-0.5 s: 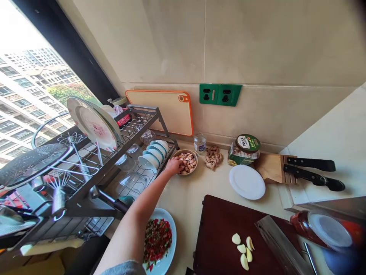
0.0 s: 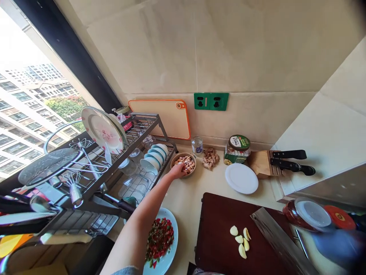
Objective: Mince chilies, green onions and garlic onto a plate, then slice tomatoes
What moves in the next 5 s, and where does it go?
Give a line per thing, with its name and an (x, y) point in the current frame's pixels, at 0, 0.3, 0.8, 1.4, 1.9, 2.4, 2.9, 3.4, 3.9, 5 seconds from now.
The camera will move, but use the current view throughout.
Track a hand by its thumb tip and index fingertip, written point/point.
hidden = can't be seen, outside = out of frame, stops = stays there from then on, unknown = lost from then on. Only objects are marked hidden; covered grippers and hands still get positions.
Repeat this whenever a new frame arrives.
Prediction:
steel cleaver with black handle: (281, 241) (281, 241) outside outside outside outside outside outside (285, 240) (298, 245)
garlic clove: hidden hidden (187, 165) hidden hidden (235, 239) (237, 239) (239, 239) hidden outside
plump garlic clove: hidden hidden hidden (278, 257) hidden hidden hidden (260, 254) stops
left hand: (185, 173)/(185, 170) (186, 173)/(185, 170) (191, 172)/(187, 168) (271, 259)/(270, 260) outside (235, 241)/(233, 239) (281, 260)/(276, 255) (241, 243)/(241, 244) (278, 263)/(278, 257) outside

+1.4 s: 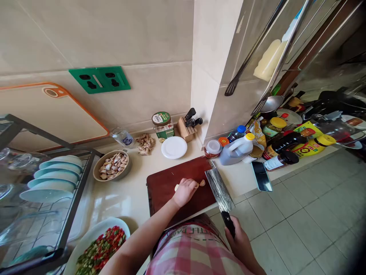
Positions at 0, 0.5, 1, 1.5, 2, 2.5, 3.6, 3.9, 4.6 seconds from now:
steel cleaver with black handle: (221, 196) (212, 193) (205, 204) (219, 198) (210, 193) (207, 172) stops
garlic clove: hidden hidden (173, 194) (174, 192) (176, 191) hidden (202, 197) (195, 195) (189, 190)
plump garlic clove: (202, 183) hidden hidden hidden (194, 190) stops
left hand: (197, 188)/(198, 188) (183, 213)/(183, 211) (173, 195)/(172, 195) (202, 184)/(200, 183) (177, 193)/(178, 193) (202, 187)/(202, 183) (202, 198)/(203, 194) (201, 201)/(195, 194) (190, 192)/(191, 189)
right hand: (227, 228)/(227, 219) (218, 222)/(216, 217) (213, 231)/(210, 226) (225, 227)/(224, 226) (216, 218)/(217, 215) (218, 186)/(219, 183) (203, 195)/(205, 198) (196, 194)/(197, 198) (190, 187)/(190, 190)

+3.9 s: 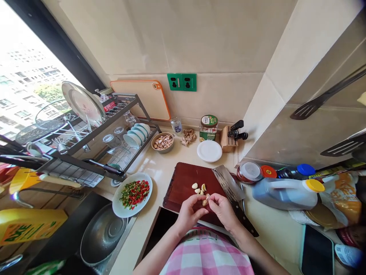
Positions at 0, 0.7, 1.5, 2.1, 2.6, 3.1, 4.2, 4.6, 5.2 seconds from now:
garlic clove: (206, 200) (203, 192) (201, 193) (191, 192) (197, 190) (197, 190) (197, 190) hidden hidden
plump garlic clove: (208, 197) (208, 197) (208, 197) (208, 197) (209, 197) (210, 197) (210, 197) (206, 199) outside
left hand: (208, 210)/(206, 199) (202, 194)/(205, 192) (200, 192)/(199, 194) (191, 189)/(192, 192) (210, 200)/(207, 199) (210, 200)/(210, 197) (209, 196)/(212, 194) (207, 202)/(208, 195) outside
right hand: (207, 200)/(206, 205) (205, 190)/(203, 193) (204, 193)/(202, 195) (214, 187)/(215, 190) (220, 199)/(220, 199) (213, 195)/(210, 197) (216, 196)/(217, 198) (209, 200)/(207, 199) outside

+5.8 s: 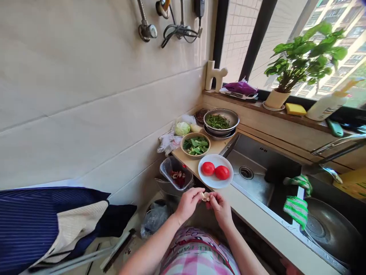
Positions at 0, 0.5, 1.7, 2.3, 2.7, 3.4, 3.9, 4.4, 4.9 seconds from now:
plump garlic clove: (205, 196) (188, 181) (171, 172) (173, 171) (207, 217) outside hidden hidden hidden
left hand: (202, 195)/(206, 192) (189, 183)/(189, 181) (174, 171)/(177, 173) (174, 169)/(175, 172) unknown
right hand: (210, 195)/(207, 198) (191, 180)/(190, 182) (180, 174)/(179, 175) (180, 177)/(180, 175) (208, 230)/(206, 223) unknown

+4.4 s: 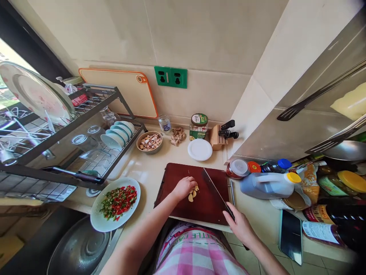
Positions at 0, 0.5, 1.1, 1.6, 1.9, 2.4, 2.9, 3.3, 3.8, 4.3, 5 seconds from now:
steel cleaver with black handle: (217, 195) (211, 188) (209, 186) (210, 182) (211, 184) (210, 184) (209, 184) (208, 186) (212, 191) (214, 190) (211, 188)
peeled garlic clove: (196, 188) (202, 186) (201, 185) (204, 184) (204, 184) (204, 183) (204, 184) (203, 184) hidden hidden (208, 179)
left hand: (196, 186)/(198, 187) (201, 186)/(203, 187) (201, 186)/(203, 187) (203, 183)/(204, 185) (203, 183)/(204, 185) (203, 183)/(204, 185) (203, 183)/(204, 185) (202, 184)/(203, 185) (188, 186)/(191, 184) (194, 186)/(195, 184) (203, 183)/(204, 186)
right hand: (225, 210)/(223, 202) (221, 201)/(219, 201) (217, 199)/(216, 198) (221, 191)/(222, 192) (223, 195)/(222, 195) (220, 197)/(220, 196) (218, 198)/(218, 196) (217, 199)/(217, 197) (222, 204)/(221, 204) (223, 204)/(222, 203) (222, 201)/(221, 200)

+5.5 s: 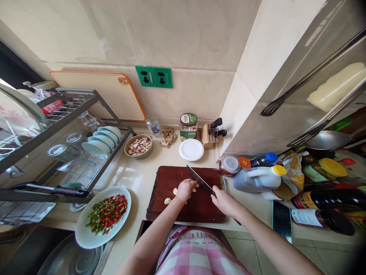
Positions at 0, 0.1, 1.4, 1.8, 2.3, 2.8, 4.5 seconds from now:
steel cleaver with black handle: (204, 185) (203, 185) (201, 185) (202, 187) (204, 187) (202, 192) (204, 194)
left hand: (195, 184)/(197, 187) (195, 184)/(197, 187) (194, 184)/(196, 187) (195, 185)/(196, 187) (189, 196)/(192, 199) (193, 187)/(195, 191) (188, 200)/(188, 202)
right hand: (211, 198)/(212, 198) (212, 197)/(212, 197) (210, 200)/(210, 200) (209, 199)/(209, 200) (213, 200)/(212, 201) (212, 202)/(211, 204) (214, 207)/(214, 209)

